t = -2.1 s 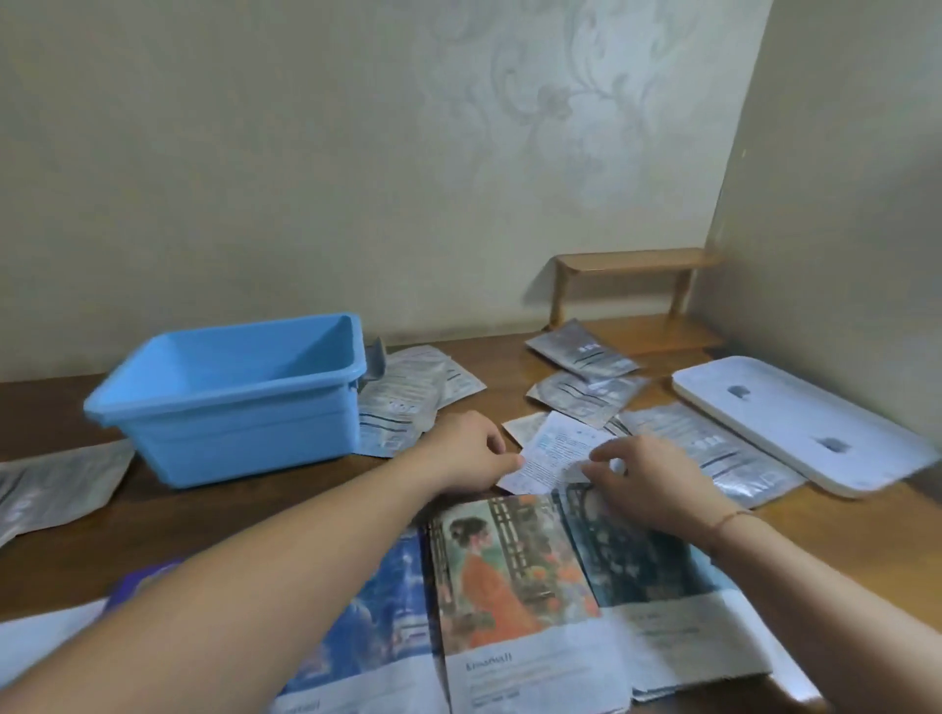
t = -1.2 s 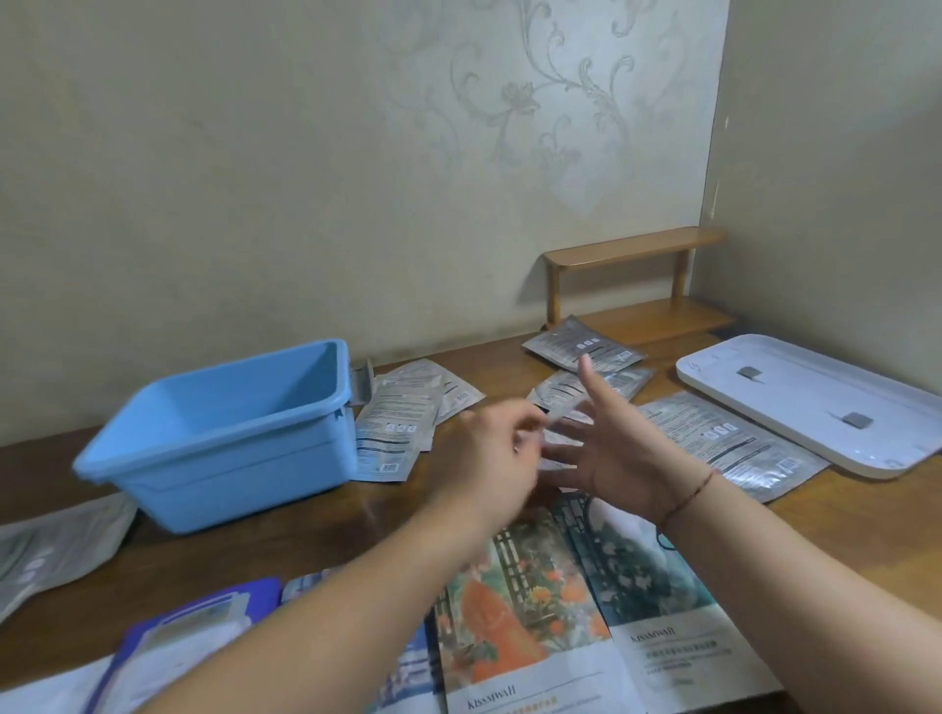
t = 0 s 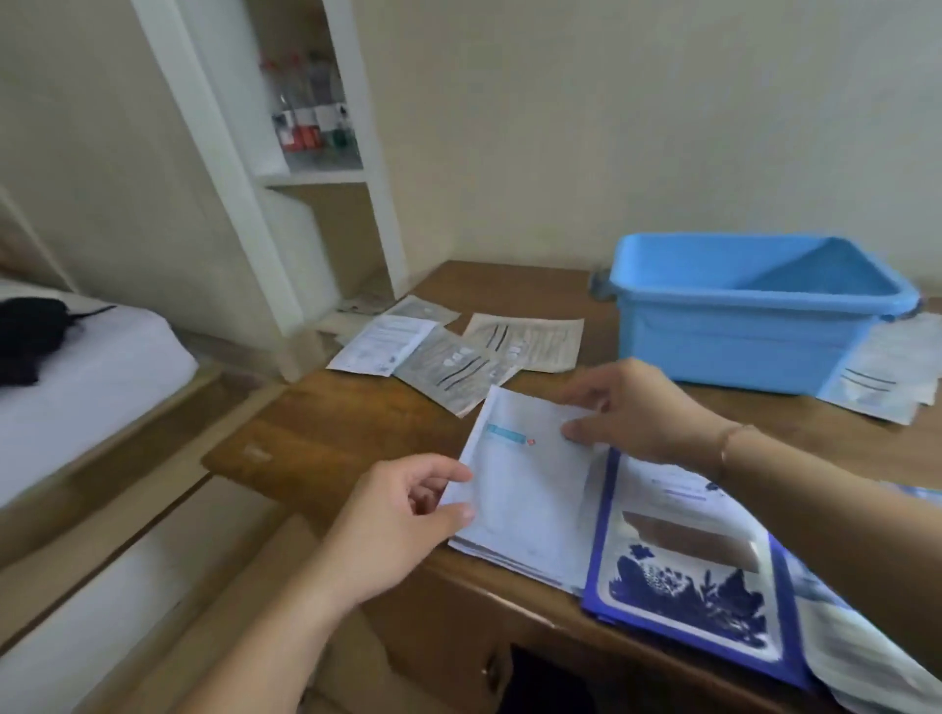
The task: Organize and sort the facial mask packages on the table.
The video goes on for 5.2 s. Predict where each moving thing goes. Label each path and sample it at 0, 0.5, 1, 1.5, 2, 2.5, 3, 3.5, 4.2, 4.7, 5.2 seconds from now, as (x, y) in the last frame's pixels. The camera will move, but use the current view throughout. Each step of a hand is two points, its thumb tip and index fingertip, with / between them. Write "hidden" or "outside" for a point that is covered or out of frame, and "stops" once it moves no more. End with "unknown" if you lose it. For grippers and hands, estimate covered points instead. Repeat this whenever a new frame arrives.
white mask packet with teal label: (530, 478) (518, 490) (506, 476) (506, 476) (506, 476) (506, 476) (506, 476) hidden hidden hidden hidden
white mask packet with teal label: (383, 345) (383, 345) (383, 345) (382, 341) (336, 486) (327, 472) (371, 476) (548, 490) (545, 469) stops
left hand: (473, 504)/(474, 476) (516, 551)/(504, 469) (524, 563)/(513, 490) (415, 385)/(389, 353) (358, 619)/(341, 538) (254, 521)/(280, 477) (299, 503)/(266, 461) (510, 535)/(494, 476) (484, 531)/(472, 483) (521, 498)/(493, 441) outside
right hand: (562, 428)/(552, 401) (535, 499)/(540, 412) (537, 561)/(553, 429) (514, 502)/(512, 423) (376, 520)/(370, 435) (342, 515)/(329, 406) (402, 391)/(397, 393) (559, 403)/(544, 408) (510, 548)/(498, 416) (584, 498)/(580, 386) outside

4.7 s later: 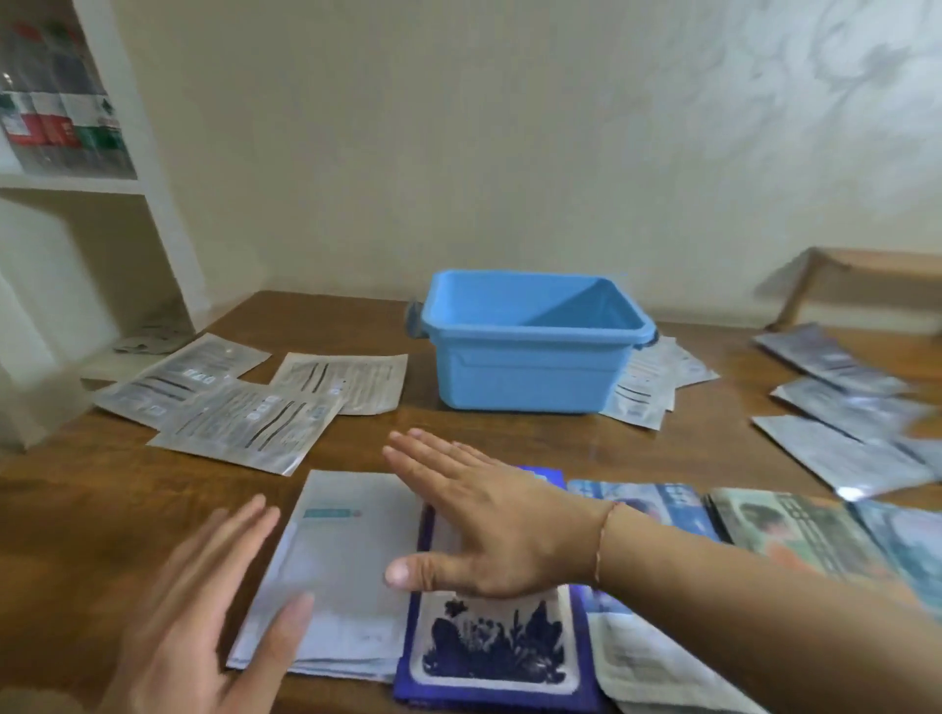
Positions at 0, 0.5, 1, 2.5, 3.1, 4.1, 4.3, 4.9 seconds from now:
silver bird's nest mask packet: (924, 453) (924, 453) outside outside outside stops
silver bird's nest mask packet: (836, 453) (836, 453) (836, 453) (836, 453) (881, 458) (776, 439) (770, 422) (756, 440)
left hand: (307, 591)/(288, 515) (815, 603)/(753, 539) outside outside (875, 481)/(810, 421) (710, 418)/(730, 397) (702, 410)/(717, 389) (717, 440)/(742, 399)
right hand: (389, 566)/(386, 436) (870, 559)/(817, 486) outside outside outside outside (762, 453)/(775, 438) (846, 455)/(808, 427)

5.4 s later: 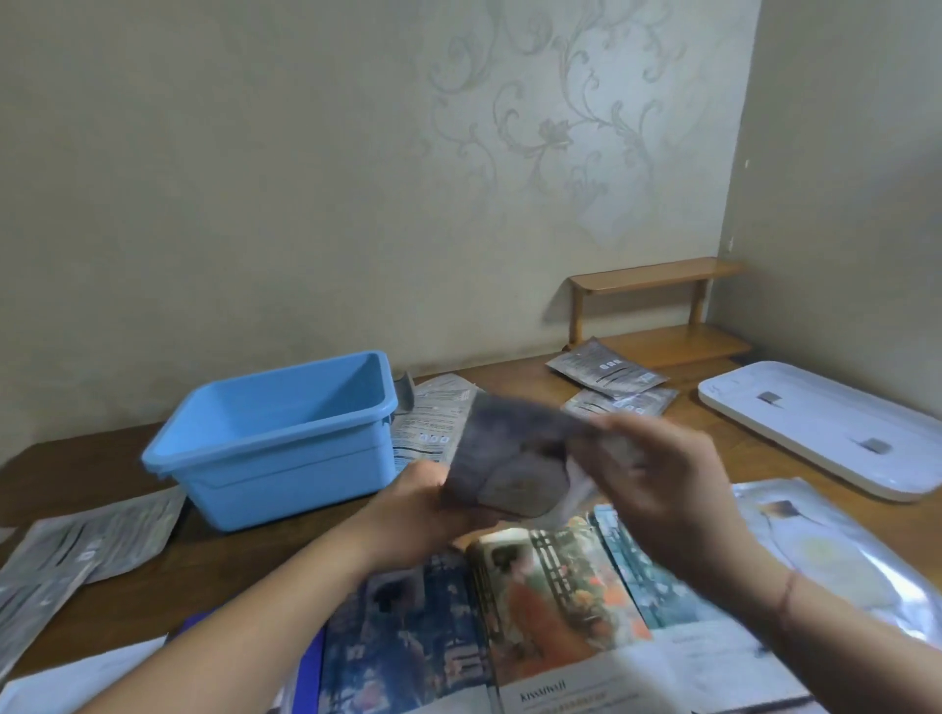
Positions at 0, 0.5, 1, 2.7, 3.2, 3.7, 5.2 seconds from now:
silver bird's nest mask packet: (523, 461) (576, 460) (854, 551) (753, 519) stops
silver bird's nest mask packet: (29, 611) (29, 611) (29, 611) (29, 611) (29, 611) hidden outside
left hand: (498, 511)/(499, 509) (573, 486)/(576, 473) (758, 484)/(747, 465) (641, 520)/(617, 519) unknown
right hand: (570, 438)/(566, 442) (619, 499)/(603, 488) outside outside/(731, 683) unknown

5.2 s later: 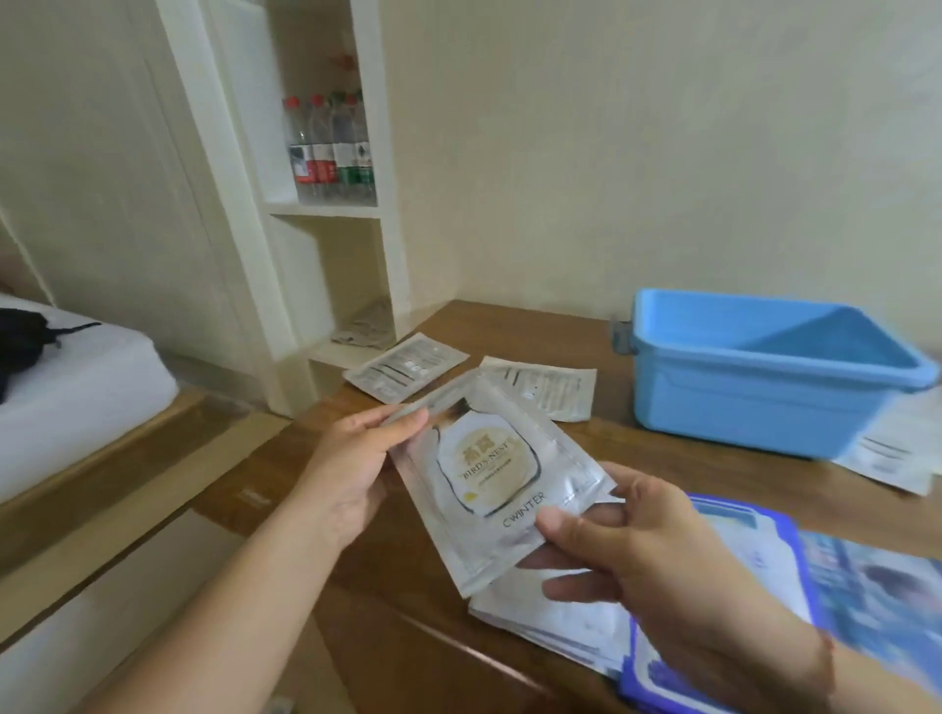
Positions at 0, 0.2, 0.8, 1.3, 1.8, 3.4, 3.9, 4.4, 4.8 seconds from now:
silver bird's nest mask packet: (493, 474) (661, 485) outside outside outside outside stops
silver bird's nest mask packet: (545, 387) (545, 387) (545, 387) (545, 387) (545, 387) (545, 387) (532, 388) (401, 492) (370, 532)
left hand: (431, 417)/(434, 409) (581, 394)/(588, 396) outside outside outside outside (509, 437)/(505, 397) (384, 565)/(363, 531) (299, 586)/(328, 526)
right hand: (533, 527)/(524, 485) (744, 562)/(770, 452) unknown

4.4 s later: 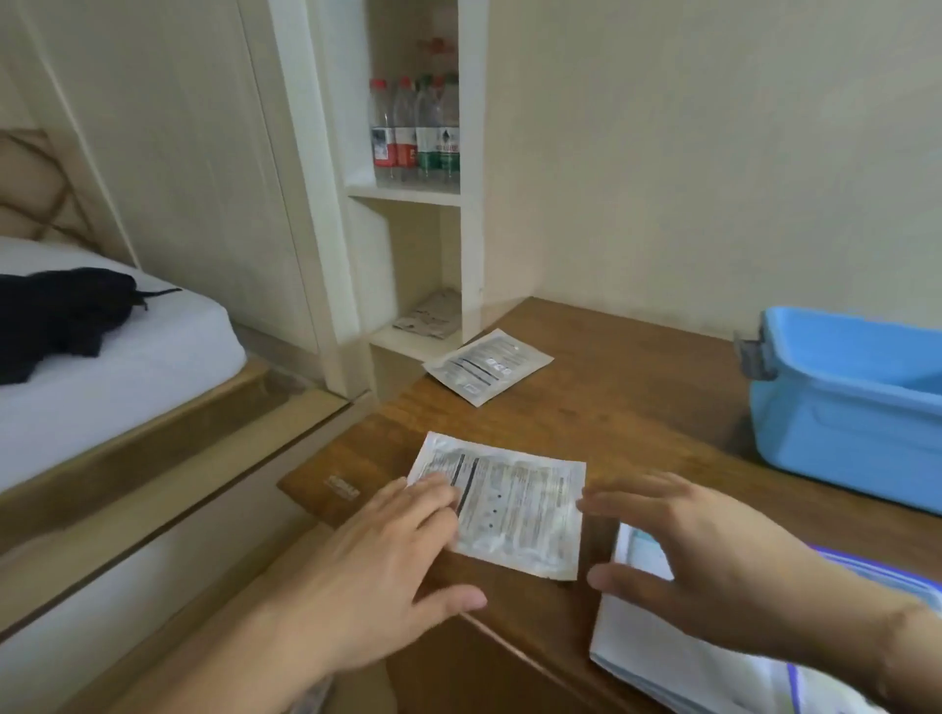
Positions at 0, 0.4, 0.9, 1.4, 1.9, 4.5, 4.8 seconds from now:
silver bird's nest mask packet: (500, 504) (444, 547) (437, 516) (550, 533) outside hidden hidden
left hand: (496, 589)/(461, 542) (391, 589)/(424, 530) (430, 539)/(442, 504) (509, 488)/(521, 466) outside unknown
right hand: (576, 576)/(547, 488) (494, 679)/(471, 594) (480, 447)/(471, 408) (575, 570)/(556, 544) outside unknown

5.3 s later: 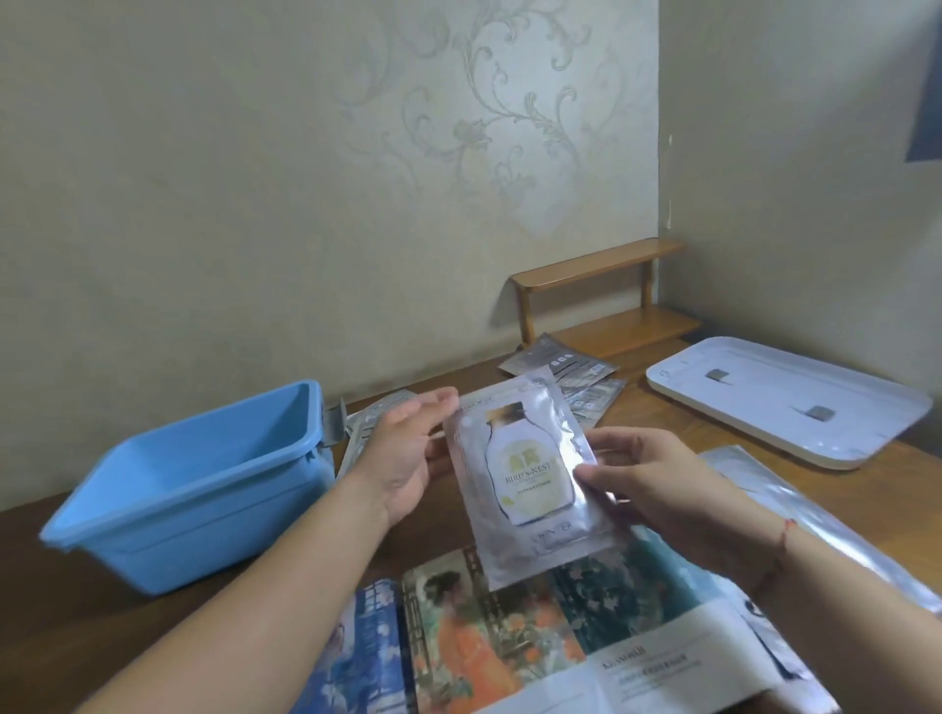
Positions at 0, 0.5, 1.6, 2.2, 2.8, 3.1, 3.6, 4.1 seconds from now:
silver bird's nest mask packet: (530, 474) (784, 540) (766, 545) hidden hidden hidden hidden hidden
left hand: (457, 398)/(465, 391) (679, 462)/(682, 457) (731, 542)/(711, 453) (44, 696)/(80, 622) outside outside unknown
right hand: (575, 473)/(557, 453) (847, 516)/(842, 496) (828, 587)/(796, 486) outside/(59, 713) outside outside outside outside

